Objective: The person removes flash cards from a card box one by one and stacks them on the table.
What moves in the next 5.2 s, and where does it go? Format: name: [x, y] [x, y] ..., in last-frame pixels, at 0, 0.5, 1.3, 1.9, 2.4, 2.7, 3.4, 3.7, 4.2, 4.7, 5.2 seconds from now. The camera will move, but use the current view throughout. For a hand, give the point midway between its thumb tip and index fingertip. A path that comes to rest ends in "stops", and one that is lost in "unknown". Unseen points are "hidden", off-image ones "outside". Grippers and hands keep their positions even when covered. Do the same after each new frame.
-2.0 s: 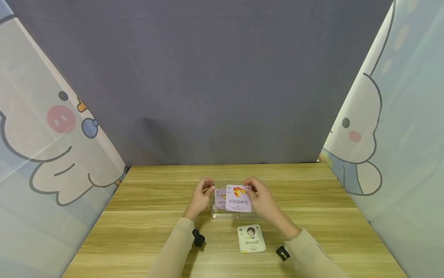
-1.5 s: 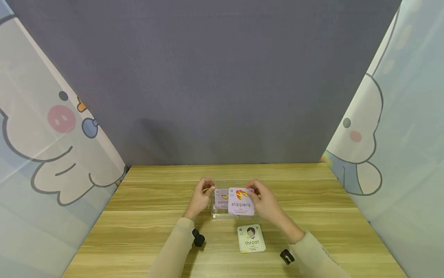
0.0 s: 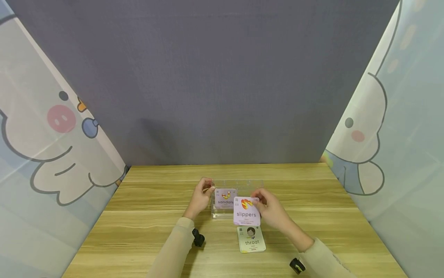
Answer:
purple slippers flash card: [246, 211] [248, 216] [249, 220] [250, 225] [250, 227] [250, 229] [251, 233] [251, 235] stops
right hand: [252, 204] [254, 209] [255, 214] [255, 218] [255, 221] [255, 222] [255, 226] [254, 228] [254, 229] stops

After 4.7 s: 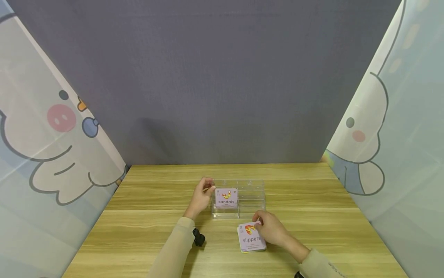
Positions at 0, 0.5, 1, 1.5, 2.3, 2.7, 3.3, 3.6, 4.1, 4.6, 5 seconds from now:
right hand: [255, 230] [256, 231] [257, 233] [258, 231] [251, 217] [248, 212] [243, 204] [242, 200] [238, 197] [235, 195] [233, 194]

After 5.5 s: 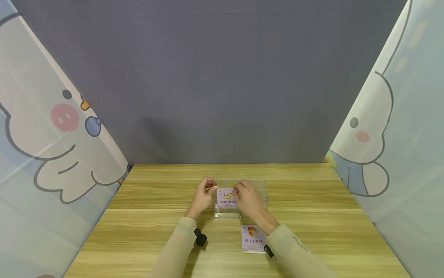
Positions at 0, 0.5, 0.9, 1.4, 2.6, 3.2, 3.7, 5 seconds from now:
right hand: [233, 195] [232, 195] [232, 195] [232, 197] [234, 191] [235, 189] [237, 188] [242, 188]

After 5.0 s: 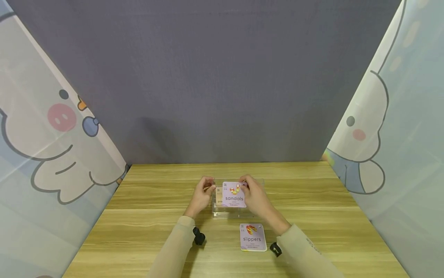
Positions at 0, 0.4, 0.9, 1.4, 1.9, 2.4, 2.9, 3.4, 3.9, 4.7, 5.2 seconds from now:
purple sandals flash card: [234, 195] [235, 194] [236, 196] [238, 198] [240, 200] [241, 203] [242, 205] [244, 208] [247, 212] [249, 218] [251, 221]
right hand: [240, 187] [241, 187] [242, 189] [244, 191] [247, 193] [248, 196] [249, 198] [251, 202] [254, 205] [255, 211] [257, 215]

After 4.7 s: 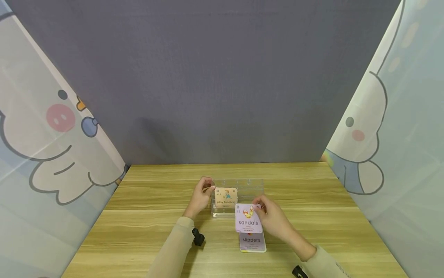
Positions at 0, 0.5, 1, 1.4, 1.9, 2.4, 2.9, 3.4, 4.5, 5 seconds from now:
purple sandals flash card: [248, 219] [250, 222] [251, 225] [252, 227] [252, 230] [252, 233] [252, 235] stops
right hand: [255, 212] [256, 215] [257, 219] [257, 221] [258, 224] [257, 227] [257, 229] [257, 231] [257, 235] [256, 230]

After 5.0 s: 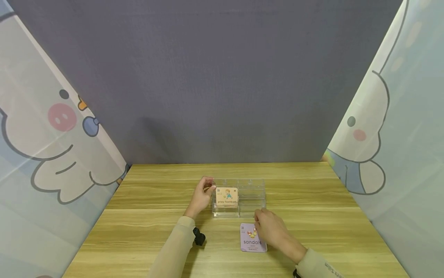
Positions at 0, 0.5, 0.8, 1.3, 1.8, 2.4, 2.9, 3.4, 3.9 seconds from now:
right hand: [257, 230] [255, 225] [253, 221] [251, 214] [247, 207] [244, 200] [241, 195] [236, 193] [234, 193]

